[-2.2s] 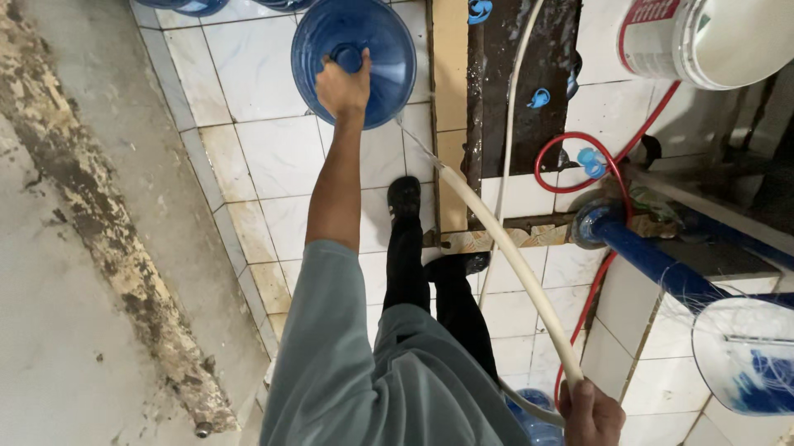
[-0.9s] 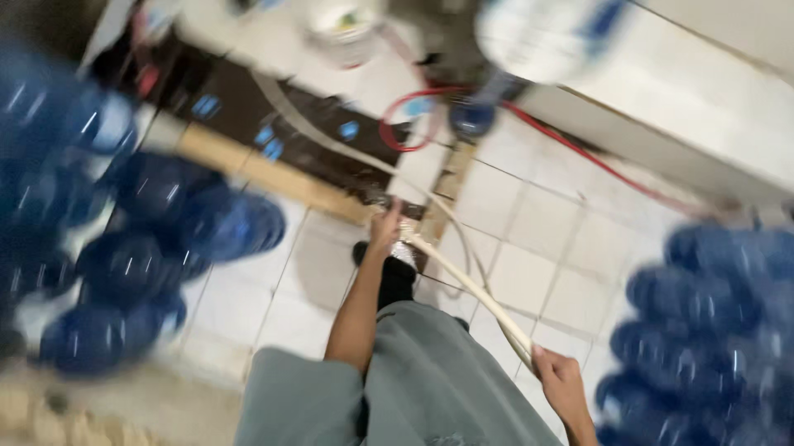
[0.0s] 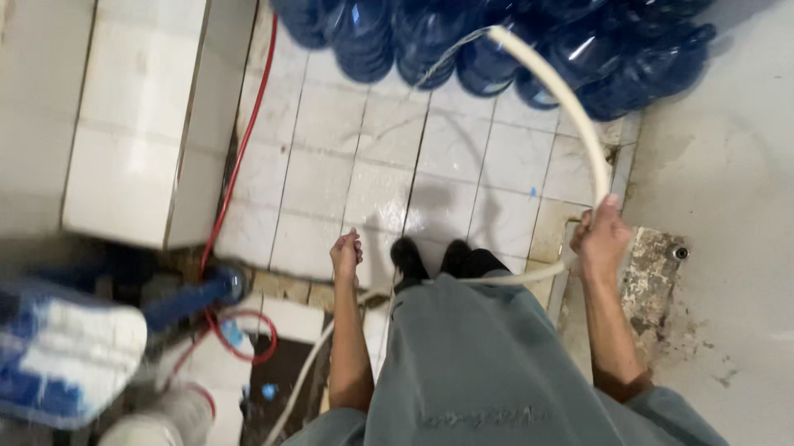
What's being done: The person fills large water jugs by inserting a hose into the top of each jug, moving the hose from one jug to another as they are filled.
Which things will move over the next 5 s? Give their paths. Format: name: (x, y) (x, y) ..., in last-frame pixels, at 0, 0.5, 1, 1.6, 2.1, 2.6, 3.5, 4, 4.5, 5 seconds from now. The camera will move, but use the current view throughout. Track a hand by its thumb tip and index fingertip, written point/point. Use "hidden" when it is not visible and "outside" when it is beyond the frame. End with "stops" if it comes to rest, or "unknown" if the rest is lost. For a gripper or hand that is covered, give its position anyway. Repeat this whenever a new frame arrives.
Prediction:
cream water hose: (573, 105) (684, 50) (675, 29) (647, 64) (626, 52) (460, 79) (260, 351) (221, 388) (178, 435) (171, 391)
blue water jug: hidden hidden outside outside outside (330, 176) (263, 445) outside outside outside
left hand: (354, 231)/(358, 239) (468, 77)/(461, 87) outside outside outside (325, 132)/(299, 138) (221, 427)/outside outside outside outside
right hand: (613, 199)/(585, 227) (675, 128)/(641, 148) (669, 109)/(639, 128) (659, 149)/(634, 170) (685, 132)/(659, 160) (595, 98)/(593, 132) (331, 297)/(364, 285) (222, 315)/(259, 291) (176, 360)/(218, 330) (172, 325)/(217, 301)

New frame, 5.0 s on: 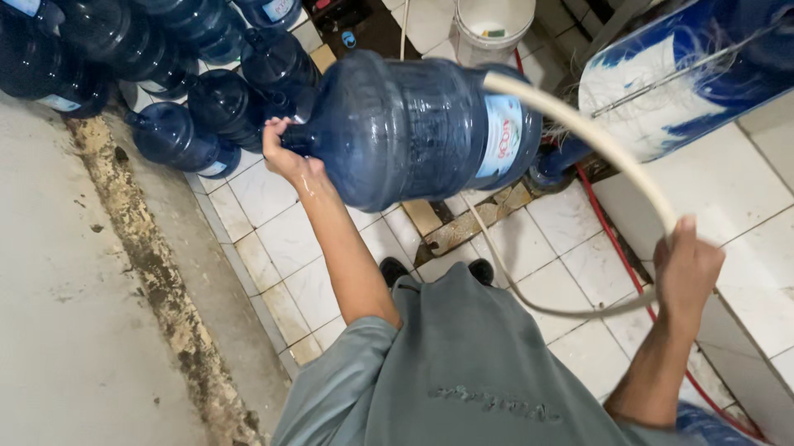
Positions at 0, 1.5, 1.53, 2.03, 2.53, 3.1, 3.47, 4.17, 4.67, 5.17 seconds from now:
cream water hose: (602, 140) (566, 146) (564, 150) (524, 171) (502, 160) (420, 180) (413, 129) (379, 131) (331, 173) (389, 260)
blue water jug: (419, 130) (417, 137) (417, 135) (386, 139) (369, 174) (294, 200) (239, 183) (228, 166) (243, 168) (243, 168)
left hand: (276, 122)/(270, 119) (450, 92)/(428, 76) (451, 92)/(428, 75) (449, 102)/(425, 89) (382, 129)/(358, 125) (261, 163)/(246, 166) (226, 168)/(220, 186) (230, 163)/(218, 173) (291, 152)/(298, 153) (399, 176)/(398, 189)
right hand: (690, 214)/(667, 260) (688, 240)/(659, 286) (684, 241)/(656, 286) (637, 236)/(625, 282) (610, 225)/(601, 268) (507, 206)/(515, 244) (461, 151)/(462, 181) (387, 155)/(390, 175) (363, 189)/(365, 211) (403, 322)/(395, 344)

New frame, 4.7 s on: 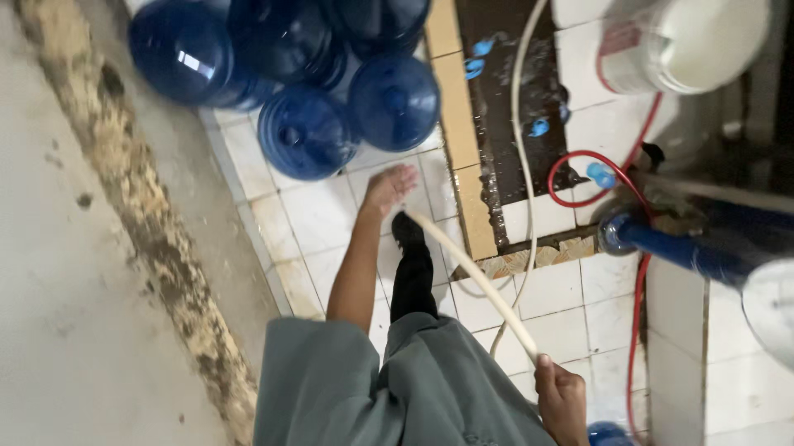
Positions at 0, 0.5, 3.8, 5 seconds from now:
cream water hose: (478, 275) outside outside outside
left hand: (391, 167)/(398, 168) (572, 313)/(559, 321) outside outside
right hand: (547, 361)/(541, 392) outside outside outside

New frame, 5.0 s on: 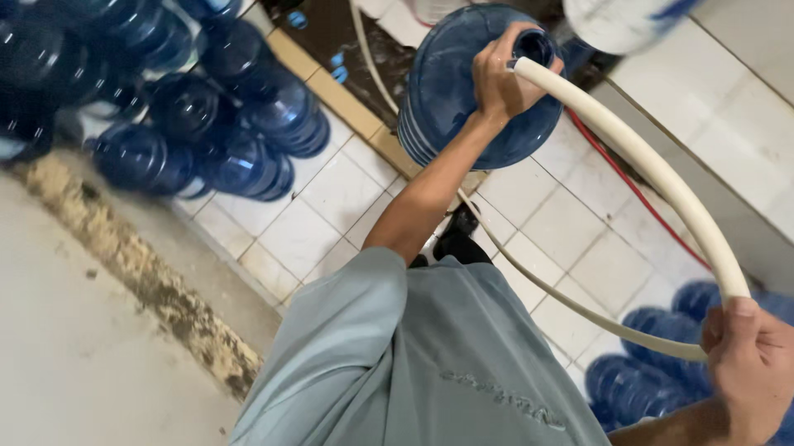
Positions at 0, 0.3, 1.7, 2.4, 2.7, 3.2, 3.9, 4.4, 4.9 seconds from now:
cream water hose: (651, 164) (603, 90) (605, 92) (692, 52) (713, 66) (729, 72) (662, 63) outside (663, 13)
dark blue water jug: (481, 89) (427, 82) (477, 49) (501, 11) outside outside (468, 36) (467, 36) (474, 42)
left hand: (561, 60)/(539, 33) (487, 31)/(463, 11) outside outside outside outside outside (582, 63)/(588, 28) (566, 41)/(556, 11)
right hand: (745, 296)/(709, 339) (715, 188)/(690, 237) (701, 198)/(675, 240) (760, 174)/(724, 216) (779, 176)/(742, 214) (790, 166)/(751, 200) (782, 169)/(746, 221) (730, 75)/(700, 137) (764, 121)/(730, 175)

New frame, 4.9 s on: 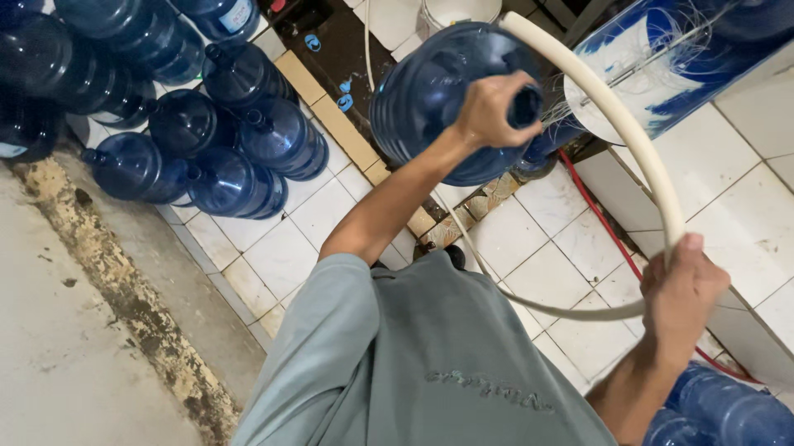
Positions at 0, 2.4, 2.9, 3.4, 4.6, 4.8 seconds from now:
cream water hose: (623, 118) hidden hidden (340, 166) outside outside
dark blue water jug: (457, 104) (181, 247) (185, 237) (182, 252) stops
left hand: (540, 120)/(534, 93) (155, 227)/(144, 246) (164, 226)/(150, 235) (193, 224)/(174, 243) (404, 307)/(404, 305) (431, 322)/(431, 319)

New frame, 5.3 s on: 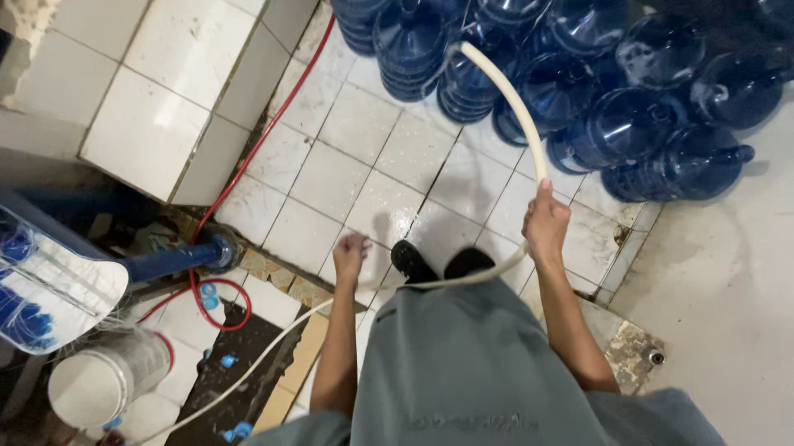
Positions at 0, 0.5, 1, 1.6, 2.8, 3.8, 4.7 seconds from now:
cream water hose: (519, 108) (503, 32) outside (479, 43) (332, 287) outside outside
blue water jug: (363, 19) (363, 19) outside outside (316, 384) outside outside
left hand: (359, 234)/(361, 233) (406, 116)/(402, 114) outside outside (278, 414)/(275, 442) outside outside
right hand: (550, 177)/(536, 212) (533, 103)/(524, 133) (543, 66)/(534, 95) (534, 100)/(536, 125) (394, 223)/(428, 215) outside/(263, 434) (246, 443)/(284, 410)

